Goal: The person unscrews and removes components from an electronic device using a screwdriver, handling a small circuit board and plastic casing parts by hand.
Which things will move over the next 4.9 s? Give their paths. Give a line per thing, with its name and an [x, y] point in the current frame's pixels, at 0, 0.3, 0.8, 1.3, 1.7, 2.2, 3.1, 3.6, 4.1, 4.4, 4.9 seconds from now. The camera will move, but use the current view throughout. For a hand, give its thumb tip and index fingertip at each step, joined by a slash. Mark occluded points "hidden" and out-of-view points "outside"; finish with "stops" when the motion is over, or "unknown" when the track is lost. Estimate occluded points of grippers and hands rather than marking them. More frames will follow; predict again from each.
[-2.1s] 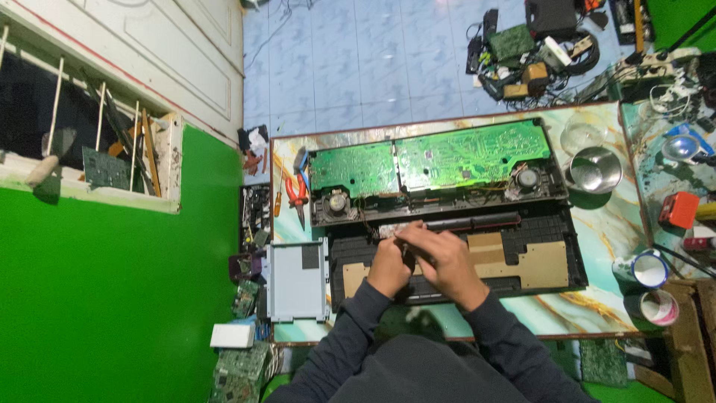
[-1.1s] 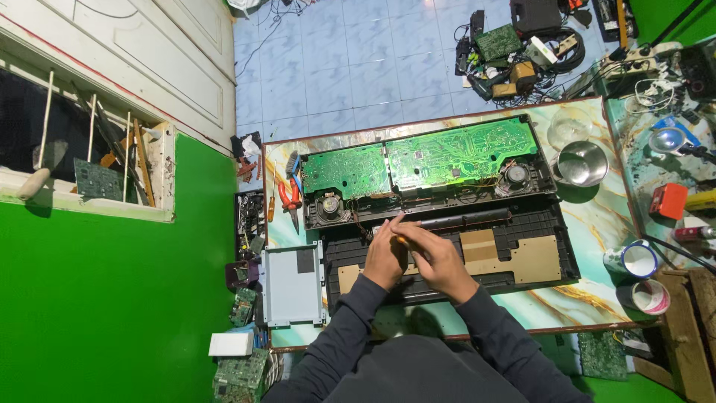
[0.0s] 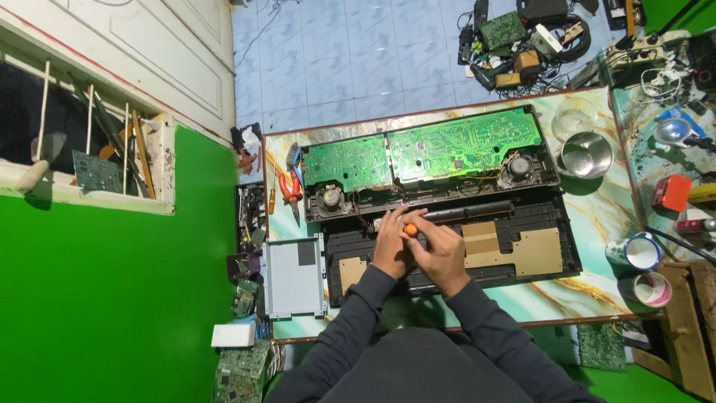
orange-handled screwdriver: [411, 231] [410, 242] [412, 248] [413, 244] [417, 244] [410, 250] [422, 242] [412, 242] [415, 246] [416, 240] [398, 258]
left hand: [422, 239]/[423, 214] [423, 254]/[428, 228] [423, 247]/[431, 231] [427, 245]/[430, 228] [416, 249]/[434, 228] [418, 247]/[424, 229] [430, 246]/[423, 226] [428, 241]/[421, 227] [433, 239]/[430, 232] [434, 238]/[432, 229] [415, 242]/[415, 245]
right hand: [404, 235]/[408, 217] [409, 246]/[406, 227] [412, 251]/[404, 234] [413, 249]/[410, 233] [415, 248]/[415, 232] [414, 247]/[410, 231] [414, 245]/[417, 226] [413, 245]/[411, 229] [417, 244]/[411, 233] [416, 237]/[414, 230] [435, 262]/[428, 246]

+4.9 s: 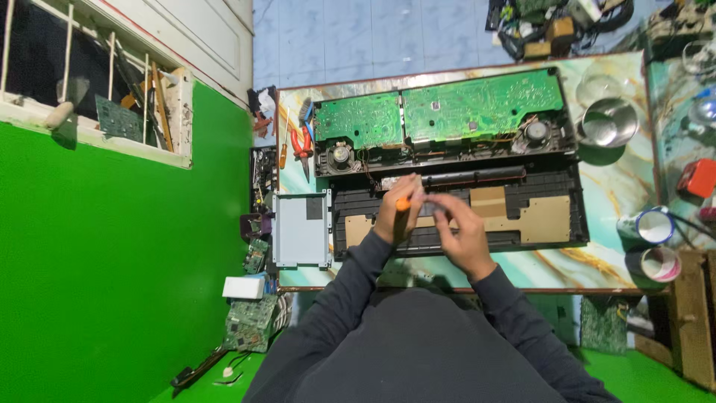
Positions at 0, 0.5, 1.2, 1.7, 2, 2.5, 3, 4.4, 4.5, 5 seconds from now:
orange-handled screwdriver: [402, 208] [385, 240] [373, 246] [378, 243] [382, 243] [380, 245] [375, 244] [381, 266] stops
left hand: [419, 193]/[418, 197] [398, 240]/[395, 237] [377, 255]/[381, 251] [379, 252]/[383, 242] [391, 249]/[386, 241] [384, 250]/[380, 246] [378, 249]/[376, 246] [387, 261]/[388, 257] stops
right hand: [436, 213]/[431, 197] [436, 259]/[430, 246] [436, 255]/[436, 247] [440, 255]/[441, 250] [439, 253]/[441, 250] [448, 252]/[447, 248] [446, 255]/[446, 253] [421, 272]/[423, 265] [422, 272]/[424, 263] [429, 273]/[428, 263]

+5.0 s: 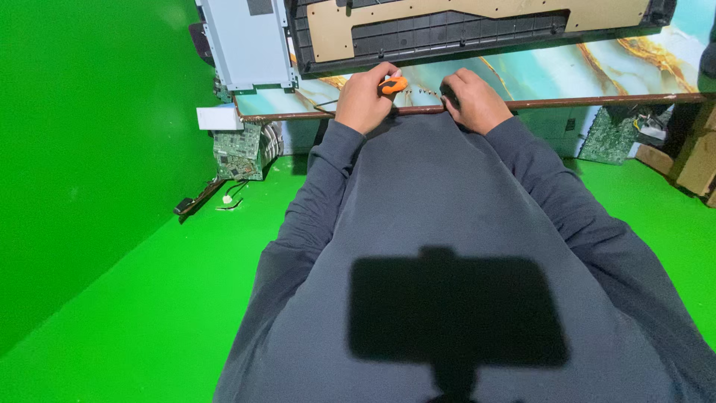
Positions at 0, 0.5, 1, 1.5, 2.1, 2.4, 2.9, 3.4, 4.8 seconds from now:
orange-handled screwdriver: [384, 87] [385, 84] [386, 84] [388, 89] [390, 88] [395, 94] [382, 104] [319, 77] [334, 80]
left hand: [389, 86]/[396, 73] [386, 89]/[395, 73] [387, 88]/[395, 72] [393, 94]/[397, 80] [411, 91]/[399, 79] [388, 71]/[392, 83] [368, 79]/[376, 80] [339, 86]/[317, 65] [316, 78]/[337, 35]
right hand: [445, 99]/[446, 86] [441, 95]/[446, 89] [437, 94]/[441, 87] [436, 86]/[440, 82] [433, 84]/[438, 78] [435, 78]/[435, 70] [437, 73]/[434, 67] [379, 56]/[377, 48] [377, 46]/[376, 40]

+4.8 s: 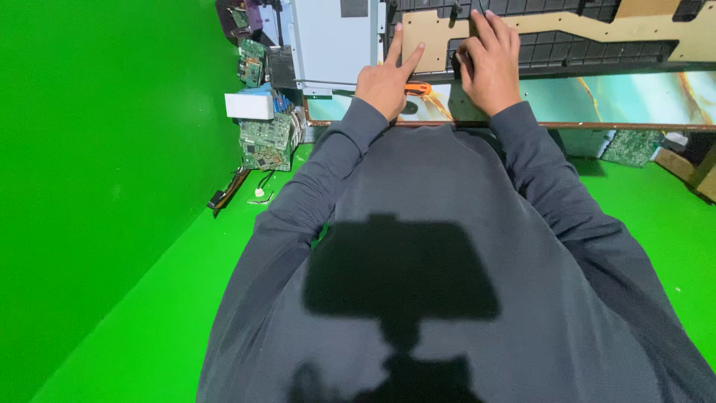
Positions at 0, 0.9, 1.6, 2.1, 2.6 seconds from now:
left hand: [389, 84]/[421, 41] [401, 85]/[433, 41] [402, 92]/[428, 44] [400, 87]/[432, 43] [399, 85]/[433, 41]
right hand: [467, 58]/[469, 53] [467, 53]/[469, 48] [466, 57]/[467, 53] [502, 38]/[503, 26] [491, 51]/[489, 39]

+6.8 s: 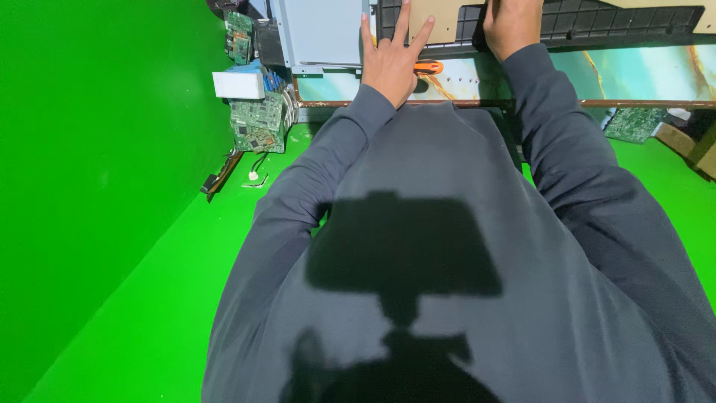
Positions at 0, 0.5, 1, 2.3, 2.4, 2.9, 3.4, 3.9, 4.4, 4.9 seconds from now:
orange-handled screwdriver: [420, 67] [417, 65] [418, 66] [427, 75] [428, 74] [426, 75] [425, 74] [426, 68] [426, 79] [503, 106]
long tan circuit board: [439, 20] [438, 19] [440, 18] outside outside outside outside outside outside outside
left hand: [400, 62]/[432, 13] [397, 60]/[431, 13] [396, 61]/[427, 14] [409, 60]/[417, 43] [409, 60]/[416, 47] [408, 59]/[417, 48] [407, 59]/[417, 47] [406, 55]/[423, 31] [403, 65]/[437, 22] [493, 96]/[505, 91]

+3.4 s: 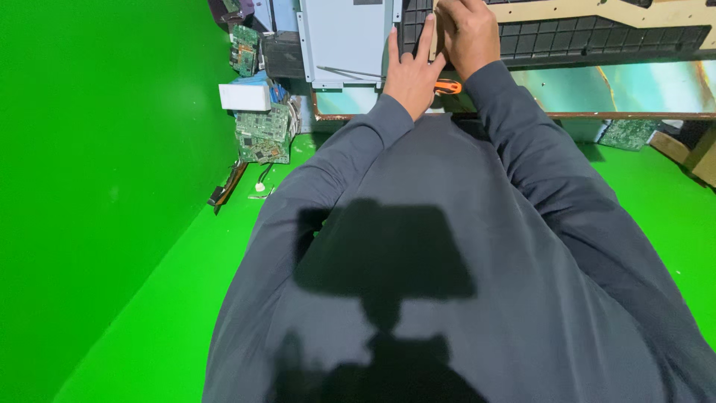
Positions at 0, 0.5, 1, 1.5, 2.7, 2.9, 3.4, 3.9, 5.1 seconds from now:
orange-handled screwdriver: [440, 86] [441, 81] [444, 92] [525, 121] [520, 119] [520, 122] [501, 107] [458, 75] [449, 68]
long tan circuit board: [610, 10] [612, 3] [615, 8] [635, 12] stops
left hand: [422, 71]/[432, 59] [421, 68]/[439, 44] [420, 79]/[457, 37] [515, 112]/[528, 107] [514, 118]/[523, 106] [513, 118]/[522, 107] [506, 107]/[505, 97] [445, 77]/[473, 29] [436, 60]/[471, 19]
right hand: [444, 14]/[443, 5] [450, 14]/outside [513, 46]/[515, 40] [598, 84]/[601, 82] [550, 110]/[555, 107] [560, 104]/[567, 99] [547, 77]/[549, 67] [503, 43]/[504, 36] [481, 13]/[486, 11]

